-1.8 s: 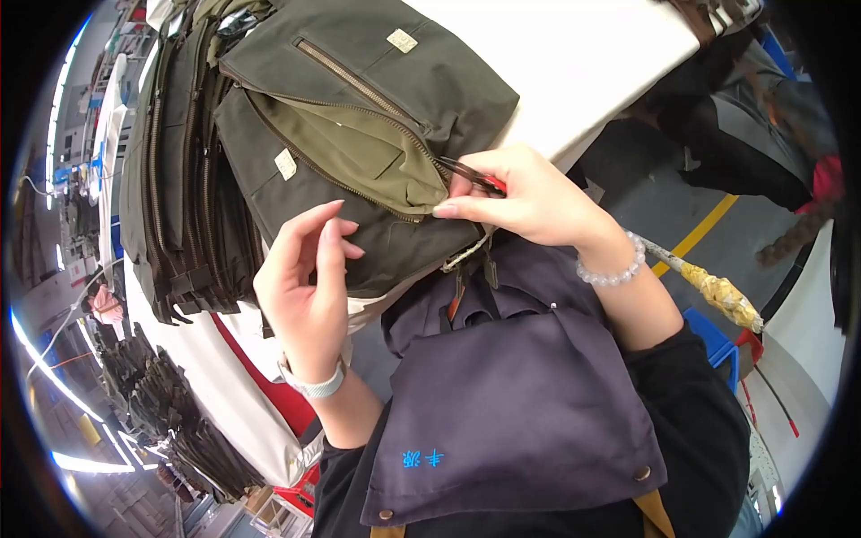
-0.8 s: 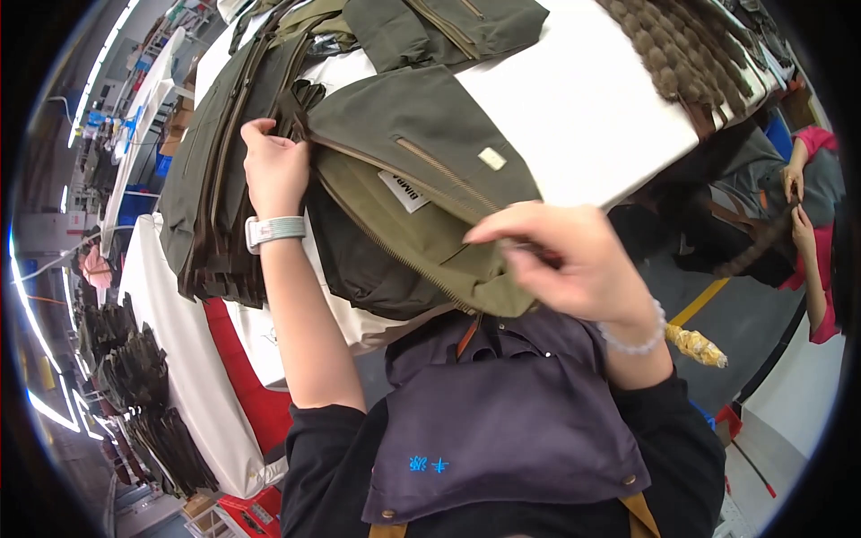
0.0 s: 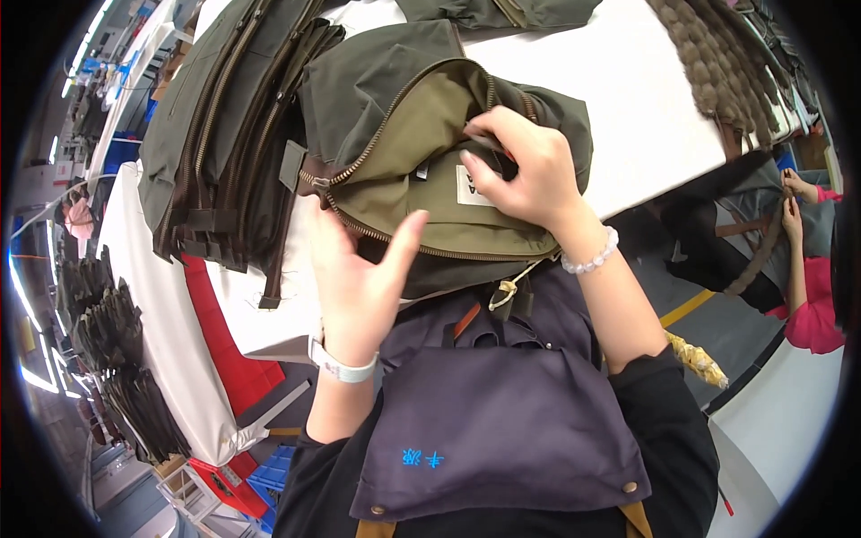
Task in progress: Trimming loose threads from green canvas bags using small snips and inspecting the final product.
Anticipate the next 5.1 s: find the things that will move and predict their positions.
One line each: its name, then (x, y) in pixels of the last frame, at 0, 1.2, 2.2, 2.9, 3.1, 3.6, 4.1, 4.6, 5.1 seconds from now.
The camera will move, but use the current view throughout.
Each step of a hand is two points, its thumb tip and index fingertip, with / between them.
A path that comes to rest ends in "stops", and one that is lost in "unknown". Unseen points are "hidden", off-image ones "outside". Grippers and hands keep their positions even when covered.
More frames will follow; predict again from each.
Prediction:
red and black thread snips: (492, 151) (438, 202) hidden (426, 253) (462, 206) (470, 210) (444, 207) (440, 208) (504, 222)
left hand: (404, 212)/(369, 177) (388, 207)/(336, 162) (387, 207)/(343, 165) (381, 214)/(308, 174) (377, 222)/(311, 206) (379, 228)/(369, 201) (384, 201)/(379, 191) (386, 202)/(384, 199) (268, 246)/(287, 255)
right hand: (465, 158)/(477, 130) (437, 210)/(432, 190) (440, 204)/(439, 195) (412, 284)/(390, 250) (436, 215)/(430, 187) (444, 223)/(451, 200) (426, 217)/(444, 199) (423, 219)/(437, 200) (498, 243)/(493, 209)

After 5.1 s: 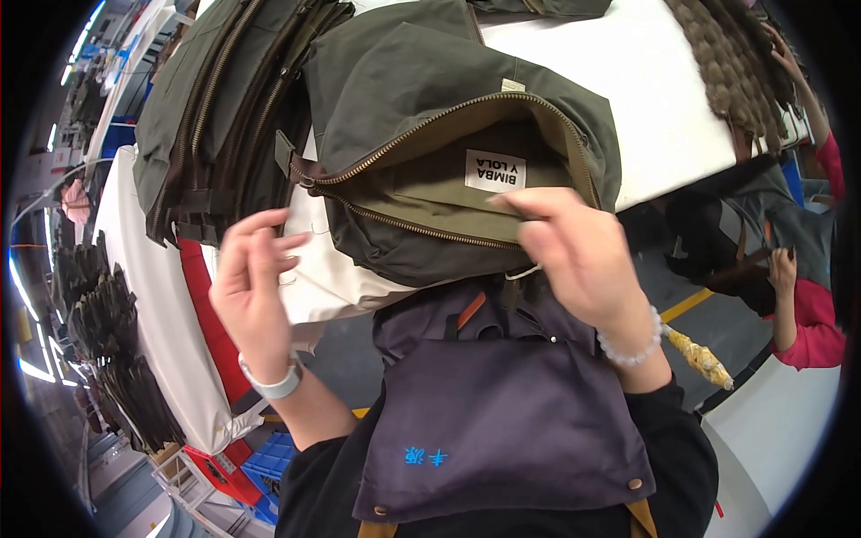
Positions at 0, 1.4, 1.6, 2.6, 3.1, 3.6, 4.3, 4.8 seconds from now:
red and black thread snips: (518, 210) (588, 134) (604, 151) (624, 180) (763, 138) (649, 117) (522, 120) (513, 117)
green canvas zip bag: (455, 141) (455, 164) (454, 164) (471, 176) (610, 61) outside outside outside
stack of green canvas bags: (424, 266) (424, 266) (424, 266) (424, 266) (424, 266) (424, 266) (415, 147) (411, 147)
left hand: (266, 232)/(286, 241) (355, 79)/(355, 70) (340, 92)/(343, 65) (330, 188)/(330, 139) (320, 166)/(325, 138) (360, 170)/(364, 158) (377, 203)/(337, 175) (365, 180)/(310, 153)
right hand: (511, 231)/(507, 196) (542, 155)/(581, 161) (550, 167)/(589, 172) (576, 179)/(573, 177) (709, 89)/(701, 75) outside (497, 121)/(525, 136) (494, 119)/(513, 131)

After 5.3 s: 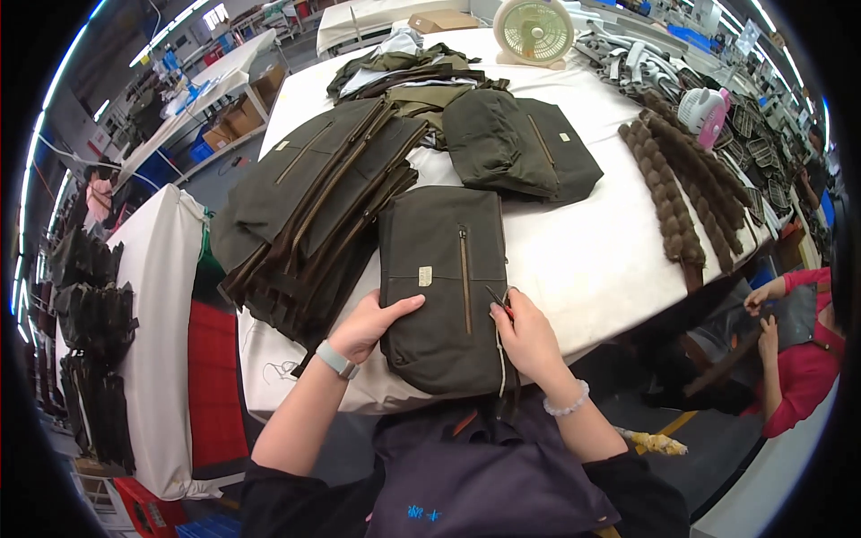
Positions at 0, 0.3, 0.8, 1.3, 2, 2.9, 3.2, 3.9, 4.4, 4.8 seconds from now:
red and black thread snips: (502, 305) (601, 254) (604, 291) (604, 324) (610, 317) hidden hidden (591, 224) (536, 319) (472, 344)
stack of green canvas bags: (444, 289) (448, 269) (452, 321) (454, 277) (454, 277) hidden hidden (501, 311) (433, 345) (431, 335)
green canvas zip bag: hidden hidden hidden (461, 294) (461, 294) (461, 294) (461, 294) (505, 314) (439, 343) (439, 328)
white knotted cord: (500, 356) (495, 381) (494, 354) (494, 334) (518, 308) (707, 414) (762, 446) (626, 384) (536, 338) (536, 338)
left hand: (423, 297)/(415, 293) (416, 291)/(405, 265) (423, 311)/(465, 240) (466, 358)/(488, 328) (433, 452)/(434, 452) (485, 463)/(482, 450) (489, 454)/(485, 444) (448, 306)/(453, 297) (382, 319)/(383, 299) (393, 318)/(385, 291)
right hand: (495, 306)/(507, 308) (561, 264)/(593, 269) (588, 323)/(610, 244) (605, 330)/(578, 335) (587, 323)/(592, 322) unknown

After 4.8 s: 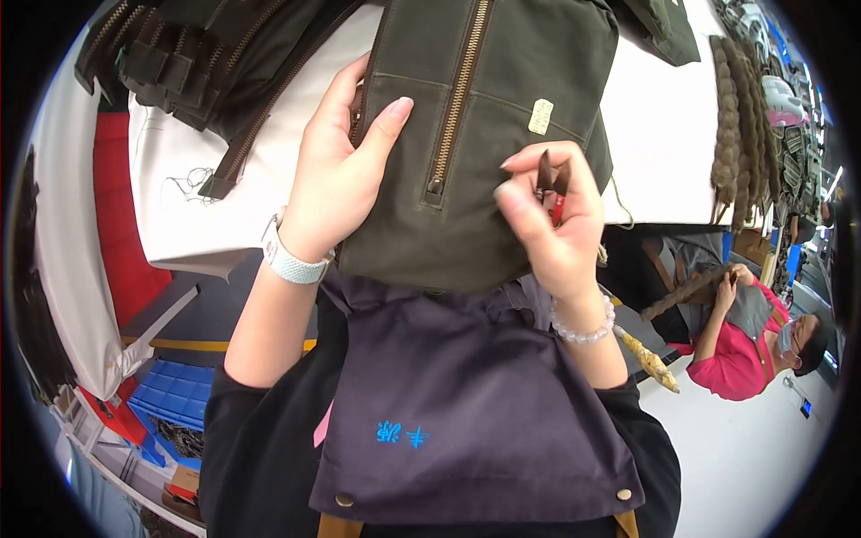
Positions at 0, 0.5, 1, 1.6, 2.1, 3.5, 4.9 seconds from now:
red and black thread snips: (552, 188) (456, 209) (472, 214) (485, 239) (485, 237) (462, 158) (506, 109)
stack of green canvas bags: (478, 148) (401, 127) stops
green canvas zip bag: (471, 134) (466, 132) (471, 123) (471, 130) (474, 128) (489, 119) (533, 69)
left hand: (408, 101)/(395, 54) (303, 140)/(306, 85) (399, 223)/(418, 179) (407, 206)/(409, 205) (409, 207)/(411, 206) (400, 153)/(390, 82) (441, 89)/(436, 64)
right hand: (490, 197)/(510, 174) (424, 241)/(461, 204) (459, 226)/(467, 208) (472, 249)/(490, 223) (472, 236)/(488, 227) (417, 171)/(446, 153) (482, 133)/(509, 126)

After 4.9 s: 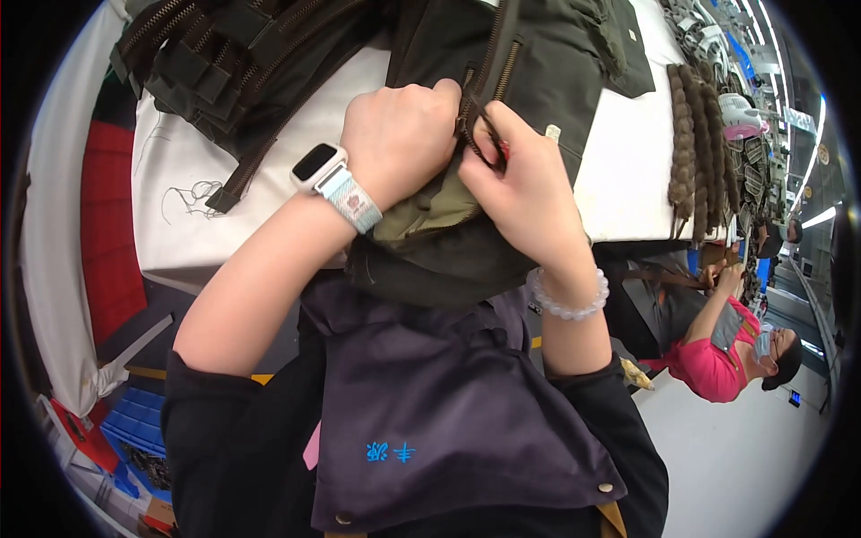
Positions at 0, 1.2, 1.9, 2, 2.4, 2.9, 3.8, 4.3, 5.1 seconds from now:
red and black thread snips: (491, 139) (503, 227) (475, 245) (467, 240) (466, 249) (458, 243) (434, 243) (487, 230) (579, 158)
green canvas zip bag: (511, 108) (518, 129) (510, 137) (506, 137) (513, 136) (512, 140) (511, 145) (513, 141) (553, 117)
left hand: (433, 123)/(430, 102) (441, 173)/(453, 168) (411, 240)/(402, 221) (408, 240)/(401, 222) (406, 241)/(404, 226) (405, 236)/(404, 228) (403, 248)/(402, 237) (418, 238)/(417, 217) (522, 231)/(543, 209)
right hand: (471, 159)/(493, 153) (493, 231)/(488, 203) (463, 254)/(472, 228) (458, 254)/(472, 225) (450, 251)/(470, 237) (449, 244)/(477, 240) (451, 251)/(476, 253) (457, 240)/(494, 225) (554, 150)/(559, 180)

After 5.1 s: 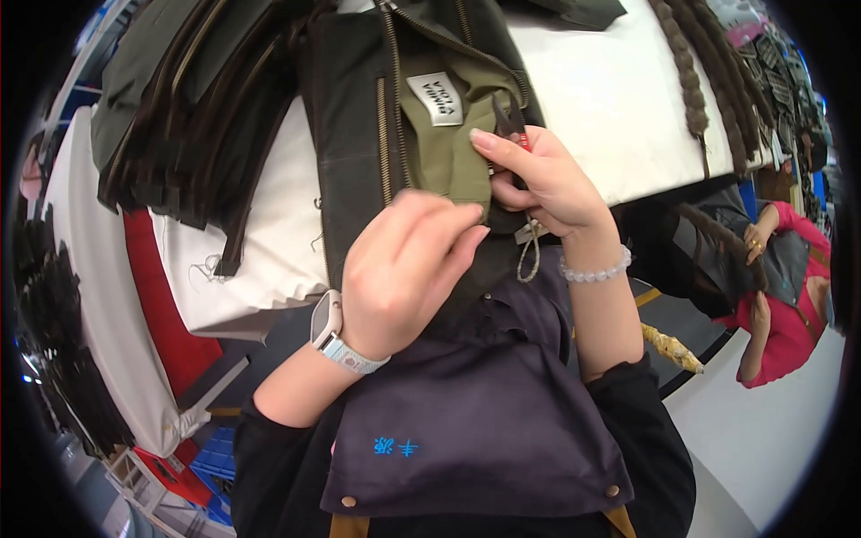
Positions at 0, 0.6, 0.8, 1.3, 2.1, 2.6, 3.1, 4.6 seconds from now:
red and black thread snips: (513, 130) (555, 204) (535, 230) (531, 231) (545, 236) (531, 236) (532, 240) (548, 230)
green canvas zip bag: (457, 101) (469, 111) (470, 112) (470, 113) (474, 113) (472, 115) stops
left hand: (470, 237)/(471, 211) (483, 222)/(486, 190) (479, 222)/(482, 191) (476, 221)/(475, 194) (478, 221)/(480, 203) (476, 215)/(480, 205) (475, 230)/(468, 210) (474, 220)/(474, 210)
right hand: (478, 135)/(498, 165) (548, 214)/(556, 179) (516, 235)/(530, 211) (512, 234)/(529, 214) (527, 233)/(544, 208) (515, 233)/(532, 223) (517, 238)/(532, 231) (526, 226)/(552, 204)

